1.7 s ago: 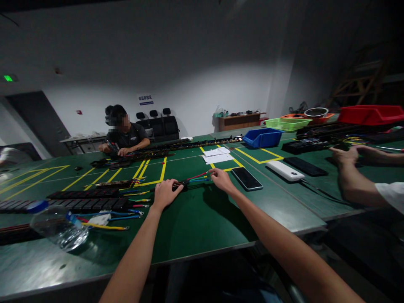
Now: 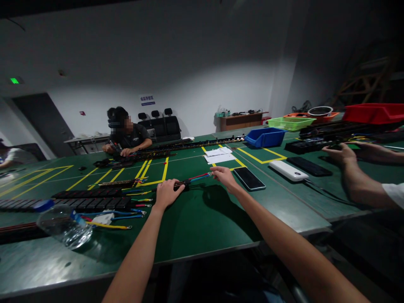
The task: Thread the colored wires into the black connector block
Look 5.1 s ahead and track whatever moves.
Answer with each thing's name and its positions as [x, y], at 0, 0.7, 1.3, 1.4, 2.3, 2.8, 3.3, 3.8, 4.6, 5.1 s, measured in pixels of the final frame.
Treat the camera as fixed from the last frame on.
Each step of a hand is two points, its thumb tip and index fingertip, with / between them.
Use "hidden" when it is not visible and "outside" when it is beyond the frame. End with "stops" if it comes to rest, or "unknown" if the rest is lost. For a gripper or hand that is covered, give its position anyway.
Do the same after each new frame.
right hand: [213, 173]/[209, 170] [211, 174]/[210, 179] [212, 171]/[211, 175] [212, 171]/[210, 176] [212, 173]/[210, 178] [212, 171]/[208, 171] [209, 179]/[208, 177] [211, 176]/[207, 168] [212, 174]/[206, 169] [213, 175]/[208, 171]

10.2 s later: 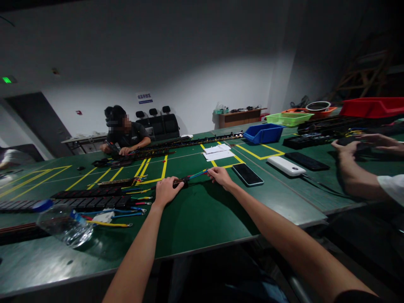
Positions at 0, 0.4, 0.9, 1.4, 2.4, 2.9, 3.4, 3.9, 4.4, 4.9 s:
right hand: [207, 171]/[207, 174] [209, 172]/[207, 171] [209, 172]/[208, 172] [209, 172]/[208, 173] [209, 173]/[208, 174] [209, 173]/[208, 174] [210, 176]/[207, 173] [210, 172]/[205, 165] [210, 170]/[207, 169] [208, 173]/[208, 175]

